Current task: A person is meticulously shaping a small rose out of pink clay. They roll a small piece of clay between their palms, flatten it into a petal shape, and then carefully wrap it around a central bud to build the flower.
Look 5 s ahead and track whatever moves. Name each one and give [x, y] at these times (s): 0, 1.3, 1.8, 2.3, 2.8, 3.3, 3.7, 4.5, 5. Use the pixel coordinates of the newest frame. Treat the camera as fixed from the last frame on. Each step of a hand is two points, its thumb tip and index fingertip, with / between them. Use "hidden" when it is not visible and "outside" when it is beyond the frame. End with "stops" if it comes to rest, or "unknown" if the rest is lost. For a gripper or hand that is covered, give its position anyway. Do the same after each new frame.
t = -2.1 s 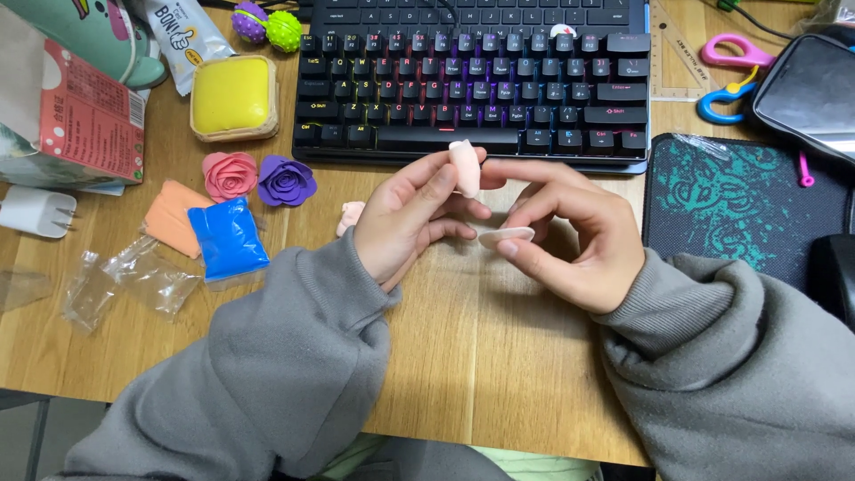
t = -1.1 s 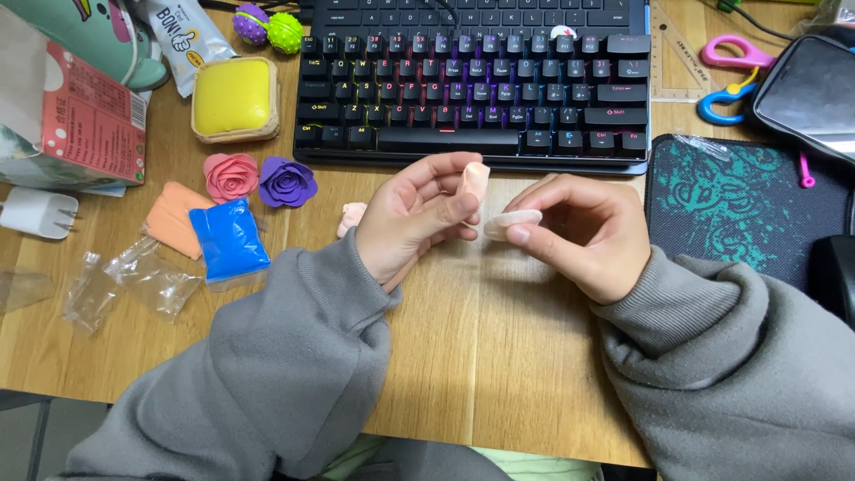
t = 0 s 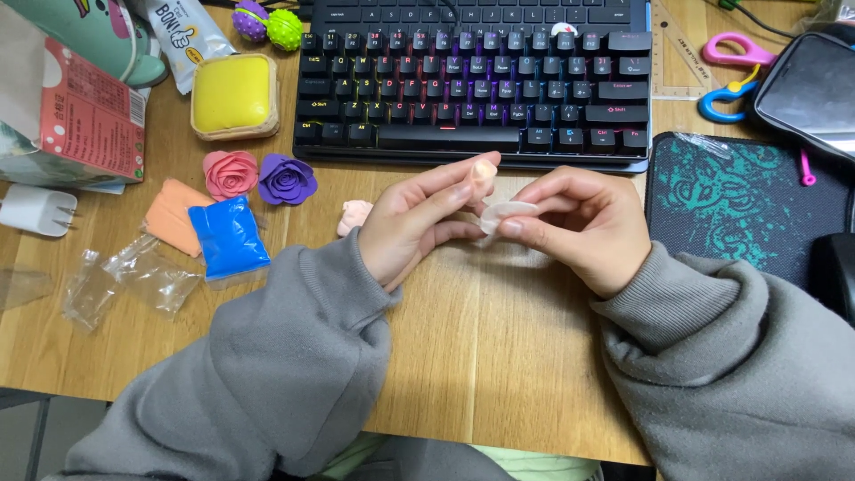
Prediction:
pale pink clay rosebud: [482, 178] [492, 191] [492, 193] [494, 196] [498, 191] [498, 192] [501, 191] [504, 199] [501, 198]
left hand: [469, 187]/[492, 157] [484, 214]/[491, 182] [486, 216]/[493, 183] [487, 222]/[489, 191] [495, 239]/[496, 182] [489, 225]/[491, 181] [491, 224]/[498, 178] [497, 232]/[500, 191] [489, 214]/[497, 189]
right hand: [505, 230]/[517, 211] [509, 223]/[518, 205] [507, 222]/[516, 206] [507, 223]/[520, 208] [508, 218]/[525, 202] [505, 216]/[521, 205] [510, 218]/[523, 203] [510, 219]/[537, 205] [499, 232]/[535, 196]

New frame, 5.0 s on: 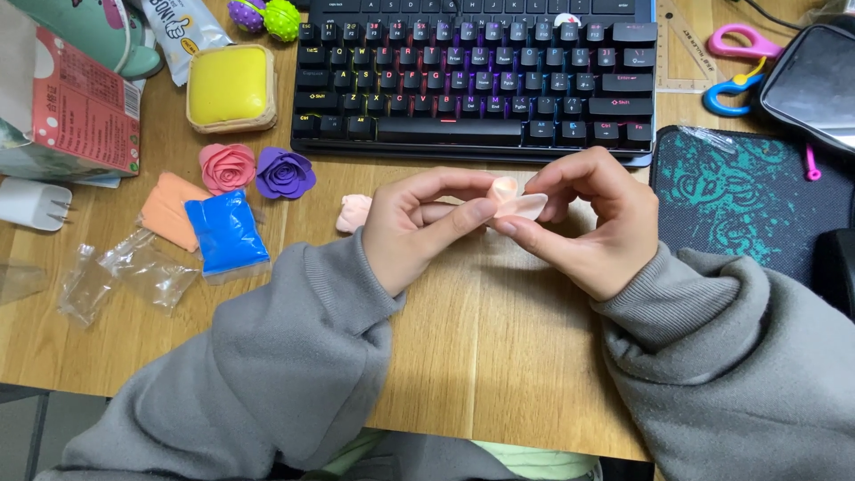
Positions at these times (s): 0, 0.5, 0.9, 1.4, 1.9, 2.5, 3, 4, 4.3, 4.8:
pale pink clay rosebud: [502, 192] [499, 187] [503, 192] [509, 206] [503, 190] [527, 177] [522, 188] [500, 187] stops
flat pale pink clay petal: [521, 207] [516, 207] [515, 213] [516, 223] [510, 208] [515, 187] [508, 192] [487, 178] stops
left hand: [490, 208]/[498, 182] [489, 217]/[498, 177] [484, 214]/[505, 178] [490, 221]/[516, 178] [483, 205]/[473, 194] [498, 223]/[516, 167] [509, 241]/[520, 175] [482, 202]/[511, 194] [482, 206]/[517, 195] [477, 207]/[507, 157]
right hand: [500, 226]/[537, 190] [496, 234]/[529, 196] [498, 236]/[532, 210] [496, 247]/[534, 183] [503, 226]/[515, 181] [510, 201]/[550, 170] [493, 217]/[546, 174] [525, 195]/[507, 161] [521, 200]/[511, 156] [515, 210]/[530, 178]

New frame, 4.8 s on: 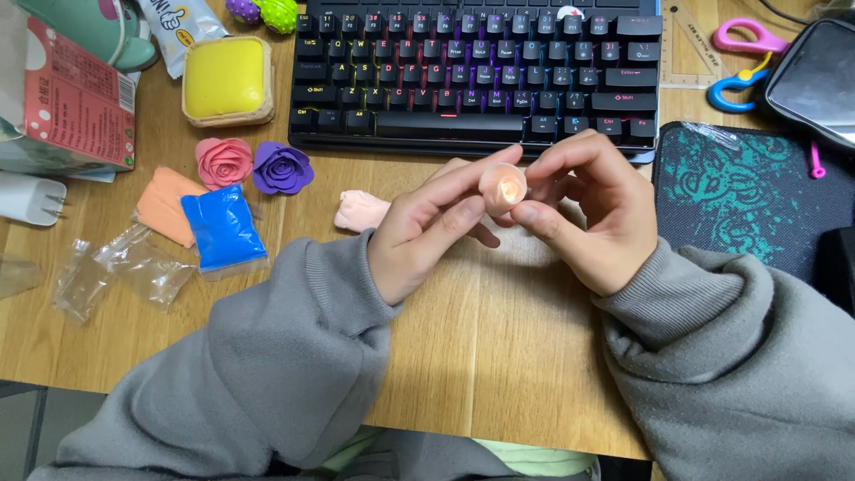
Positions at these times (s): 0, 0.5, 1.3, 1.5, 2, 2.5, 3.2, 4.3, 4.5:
pale pink clay rosebud: [504, 188] [513, 198] [515, 205] [516, 204] [523, 193] [518, 197] [533, 173] [500, 185] [505, 180]
flat pale pink clay petal: [492, 179] [501, 188] [500, 197] [501, 196] [507, 190] [502, 197] [515, 173] [484, 187] [489, 183]
left hand: [480, 202]/[510, 151] [482, 209]/[503, 159] [490, 221]/[497, 155] [493, 224]/[493, 159] [485, 203]/[500, 176] [495, 221]/[500, 182] [502, 236]/[512, 167] [497, 216]/[506, 174] [502, 225]/[503, 157]
right hand: [518, 206]/[534, 173] [517, 226]/[506, 188] [507, 249]/[510, 184] [508, 230]/[516, 182] [526, 218]/[527, 181] [523, 220]/[519, 188] [530, 194]/[543, 160] [509, 204]/[512, 166] [515, 199]/[515, 161]

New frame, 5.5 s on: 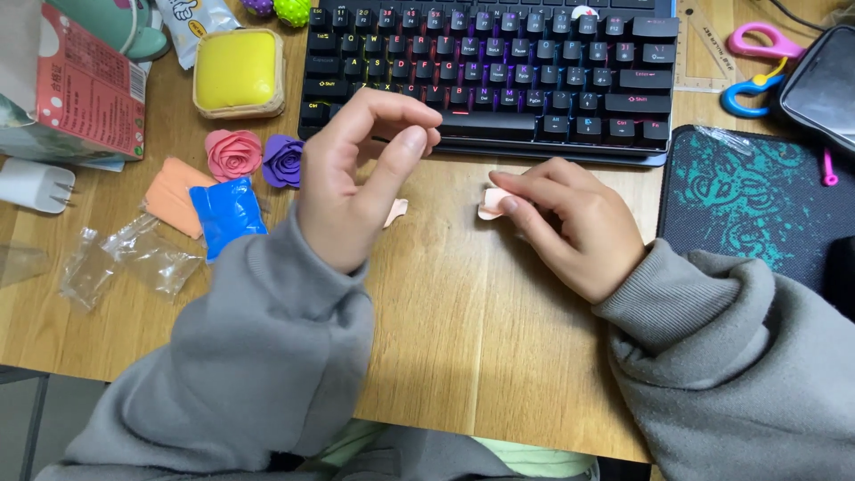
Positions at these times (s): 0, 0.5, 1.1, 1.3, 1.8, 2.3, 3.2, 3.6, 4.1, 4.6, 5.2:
lump of pale pink clay: [394, 210] [373, 202] [427, 201] [475, 227] [481, 242] [480, 215] [476, 222] [494, 242] [480, 220] [468, 214] [418, 173]
left hand: [419, 131]/[434, 122] [397, 209]/[387, 143] [434, 225]/[451, 175] [475, 242]/[498, 192] [487, 240]/[501, 222] [491, 217]/[505, 216] [503, 219]/[492, 206] [505, 240]/[505, 224] [496, 237]/[513, 222] [487, 220]/[503, 212] [437, 172]/[448, 150]
right hand: [508, 203]/[494, 173] [495, 215]/[488, 200] [505, 215]/[505, 181] [483, 245]/[504, 206] [490, 241]/[514, 231] [513, 224]/[535, 234] [501, 228]/[513, 210] [521, 227]/[544, 237] [506, 240]/[538, 242] [528, 216]/[535, 212] [607, 214]/[585, 212]

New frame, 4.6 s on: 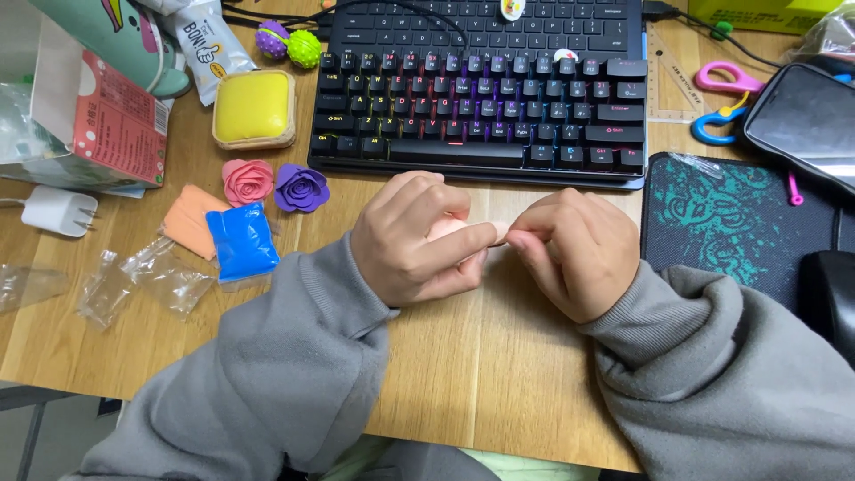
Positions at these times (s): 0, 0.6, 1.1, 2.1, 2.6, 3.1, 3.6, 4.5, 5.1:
lump of pale pink clay: [461, 231] [415, 195] hidden hidden hidden hidden [377, 224] stops
small bit of pale pink clay: hidden [554, 228] [535, 170] [488, 194] [463, 206] [467, 188] hidden hidden hidden
left hand: [478, 237]/[492, 230] [433, 195]/[442, 176] [452, 223]/[440, 213] [464, 220]/[470, 201] [434, 121]/[508, 100] [467, 79]/[506, 68] [400, 56]/[516, 28] [405, 49]/[532, 22] [443, 53]/[582, 22]
right hand: [515, 233]/[522, 230] [585, 231]/[567, 230] [553, 220]/[523, 187] [510, 216]/[505, 171] [462, 214]/[464, 193] [512, 228]/[525, 109] [413, 272]/[414, 54] [479, 238]/outside [466, 193]/outside

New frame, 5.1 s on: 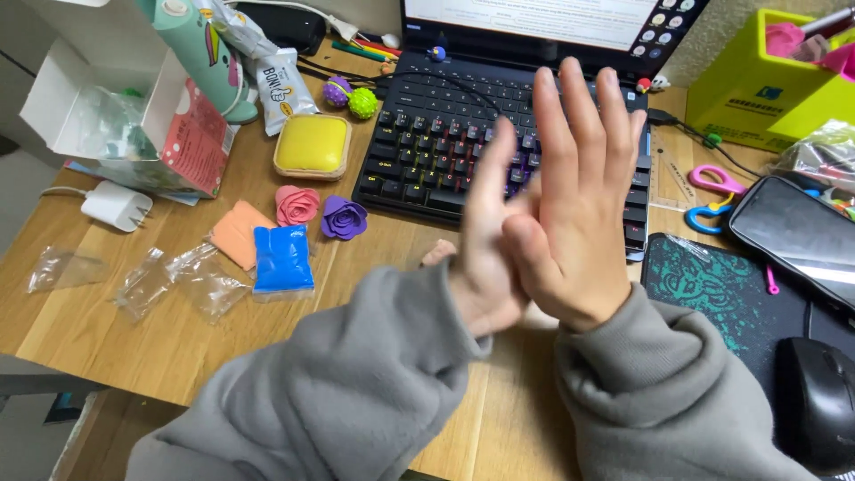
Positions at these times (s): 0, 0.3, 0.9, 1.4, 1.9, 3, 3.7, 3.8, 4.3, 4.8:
left hand: [500, 129]/[602, 121] [488, 256]/[510, 99] [457, 167]/[556, 133] [430, 280]/[450, 125] [437, 267]/[455, 111] [500, 115]/[547, 75] [483, 183]/[517, 80] [503, 120]/[565, 90] [530, 154]/[613, 160] [565, 168]/[615, 175]
right hand: [516, 232]/[538, 91] [480, 264]/[490, 126] [540, 210]/[538, 119] [569, 214]/[563, 156] [586, 235]/[577, 178] [583, 229]/[567, 179] [542, 194]/[514, 111] [539, 193]/[510, 108] [576, 167]/[532, 84] [722, 182]/[694, 149]

